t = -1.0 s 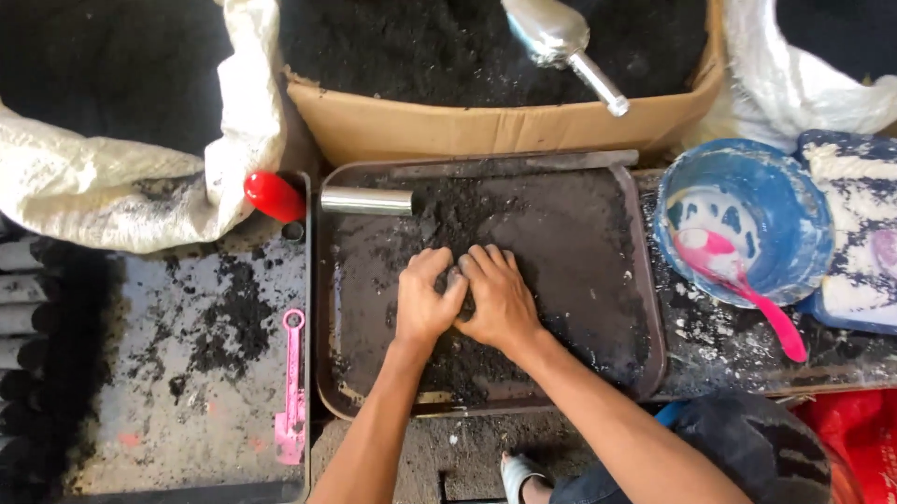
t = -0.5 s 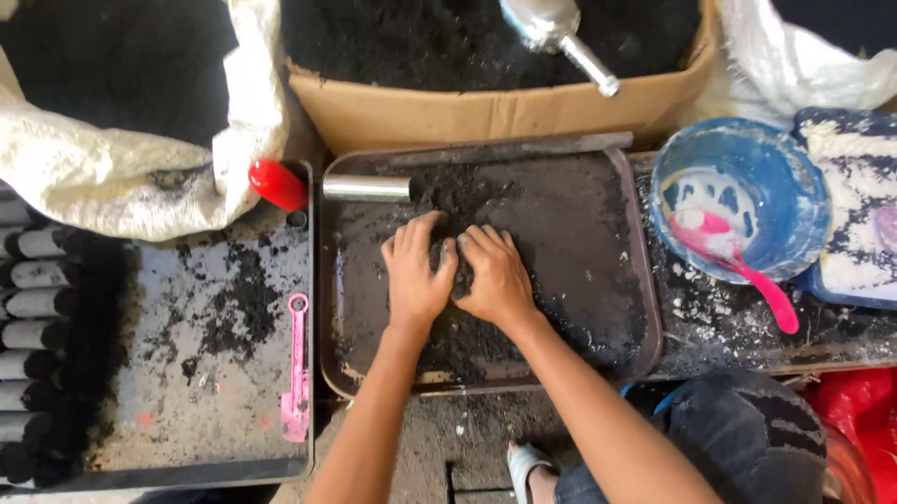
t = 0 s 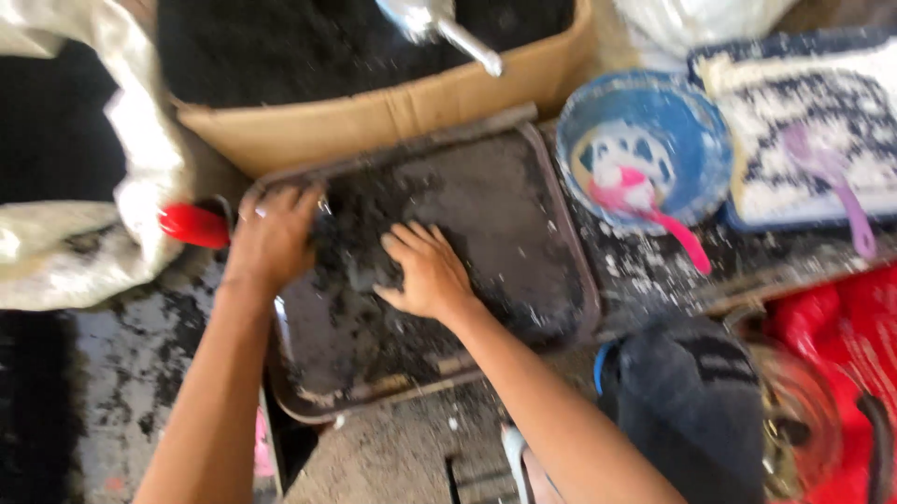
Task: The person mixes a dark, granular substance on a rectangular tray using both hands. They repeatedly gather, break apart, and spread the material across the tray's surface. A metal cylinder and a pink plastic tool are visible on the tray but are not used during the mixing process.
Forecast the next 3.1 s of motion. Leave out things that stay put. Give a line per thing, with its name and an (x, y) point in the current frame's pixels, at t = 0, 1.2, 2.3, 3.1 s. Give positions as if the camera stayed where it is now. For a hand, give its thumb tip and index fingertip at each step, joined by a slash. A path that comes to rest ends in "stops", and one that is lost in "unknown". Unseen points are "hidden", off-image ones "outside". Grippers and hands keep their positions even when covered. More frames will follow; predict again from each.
shiny metal cylinder: (289, 209) (261, 323) (271, 322) (274, 319)
clump of dark granular mixture: (369, 269) (355, 273) (381, 258) (400, 248)
left hand: (308, 247)/(316, 193) (295, 315)/(275, 312) (293, 317)/(281, 303) (295, 321)/(283, 305)
right hand: (381, 291)/(384, 241) (371, 305)/(369, 253) (410, 298)/(422, 242) (419, 221)/(426, 230)

